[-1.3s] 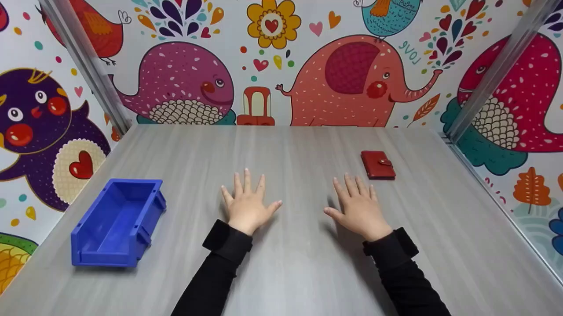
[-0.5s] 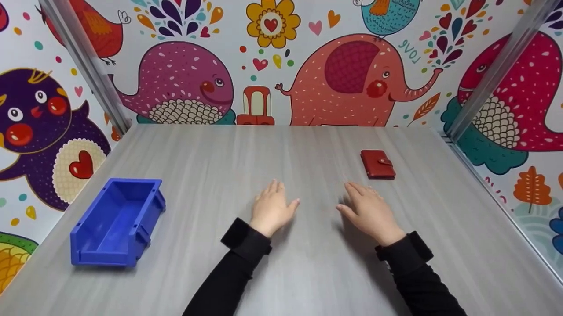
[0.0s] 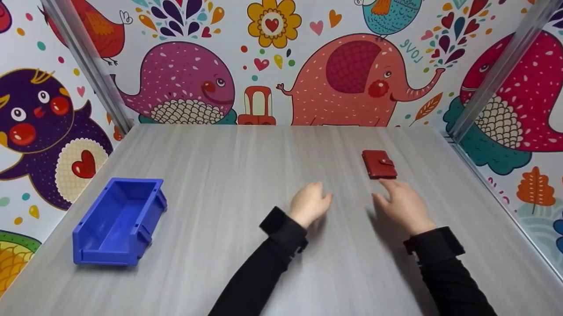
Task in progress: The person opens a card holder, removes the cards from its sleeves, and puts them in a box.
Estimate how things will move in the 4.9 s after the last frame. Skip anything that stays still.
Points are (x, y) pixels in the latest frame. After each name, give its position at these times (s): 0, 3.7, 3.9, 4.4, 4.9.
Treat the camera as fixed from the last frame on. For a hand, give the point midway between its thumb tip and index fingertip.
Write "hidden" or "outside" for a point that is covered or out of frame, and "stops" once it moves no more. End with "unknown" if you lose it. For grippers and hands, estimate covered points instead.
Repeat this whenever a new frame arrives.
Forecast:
red leather card holder: (379, 164) (378, 168) (376, 171) (376, 175) (372, 177)
left hand: (326, 196) (370, 180) (367, 180) (366, 182) (361, 184)
right hand: (377, 191) (392, 180) (390, 181) (388, 183) (381, 187)

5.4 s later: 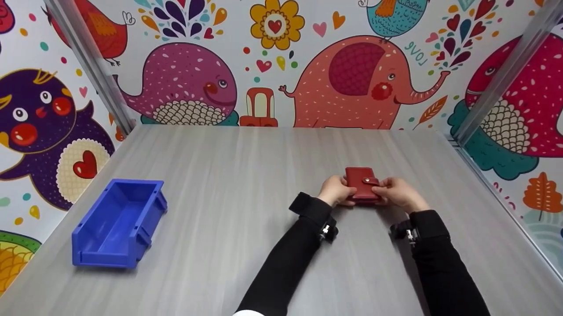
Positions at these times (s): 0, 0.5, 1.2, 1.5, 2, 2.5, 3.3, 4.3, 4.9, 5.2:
red leather card holder: (362, 185) (345, 183) (317, 190) (312, 193) (310, 197) stops
left hand: (352, 193) (334, 193) (305, 198) (300, 201) (298, 205) stops
right hand: (374, 194) (356, 192) (328, 199) (323, 201) (322, 206) (322, 207) (326, 198) (316, 199) stops

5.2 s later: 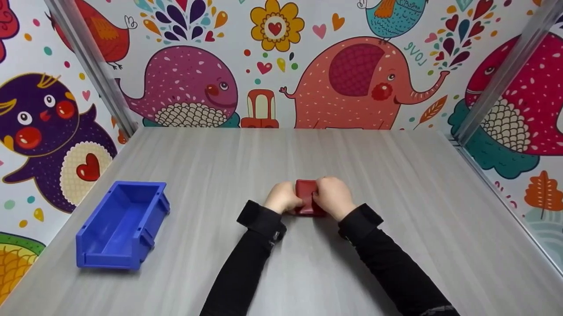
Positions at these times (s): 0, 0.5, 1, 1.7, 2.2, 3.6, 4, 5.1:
red leather card holder: (307, 197) (308, 198) (308, 198) (309, 198) (310, 198) (311, 198) (311, 198) (318, 191)
left hand: (297, 206) (297, 206) (297, 206) (299, 206) (299, 207) (300, 206) (300, 206) (319, 206)
right hand: (319, 197) (320, 197) (321, 197) (325, 191) (335, 193) (340, 202) stops

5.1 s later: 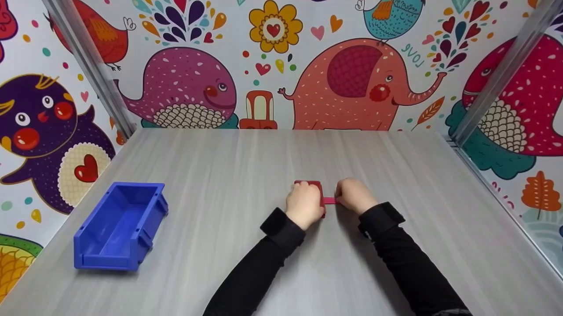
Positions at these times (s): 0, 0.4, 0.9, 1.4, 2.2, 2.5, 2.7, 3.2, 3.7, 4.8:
red leather card holder: (317, 191) (309, 184) (309, 184) (309, 184) (313, 197) (308, 198) (307, 198) (302, 199) (298, 199) (295, 200)
left hand: (317, 206) (321, 207) (321, 207) (320, 204) (312, 202) (304, 200) (298, 199) (283, 200) (270, 195) (264, 203)

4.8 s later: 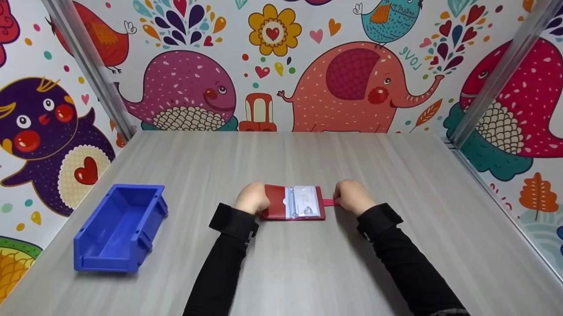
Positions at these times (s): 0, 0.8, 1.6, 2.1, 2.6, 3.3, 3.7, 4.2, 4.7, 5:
left hand: (263, 204) (264, 201) (265, 204) (265, 205) (265, 205) (266, 205) (267, 201) (284, 199) (291, 203) (289, 205)
right hand: (336, 204) (337, 204) (326, 199) (316, 203) stops

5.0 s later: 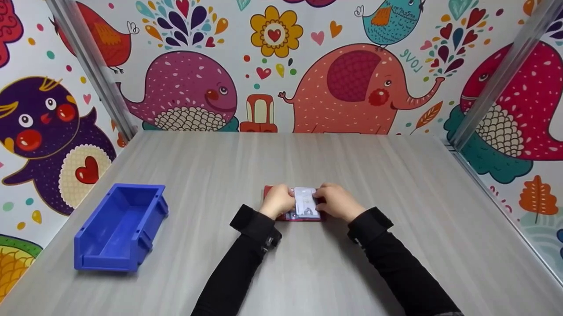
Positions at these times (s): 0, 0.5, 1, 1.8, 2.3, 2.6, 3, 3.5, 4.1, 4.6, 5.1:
white printed card: (305, 202) (305, 200) (305, 201) (306, 200) (305, 200) (304, 200) (303, 200) (298, 200) (292, 199) (284, 198) (269, 189)
left hand: (289, 205) (291, 204) (292, 202) (291, 203) (291, 203) (291, 203) (290, 203) (285, 201) (279, 201) (272, 199) (258, 189)

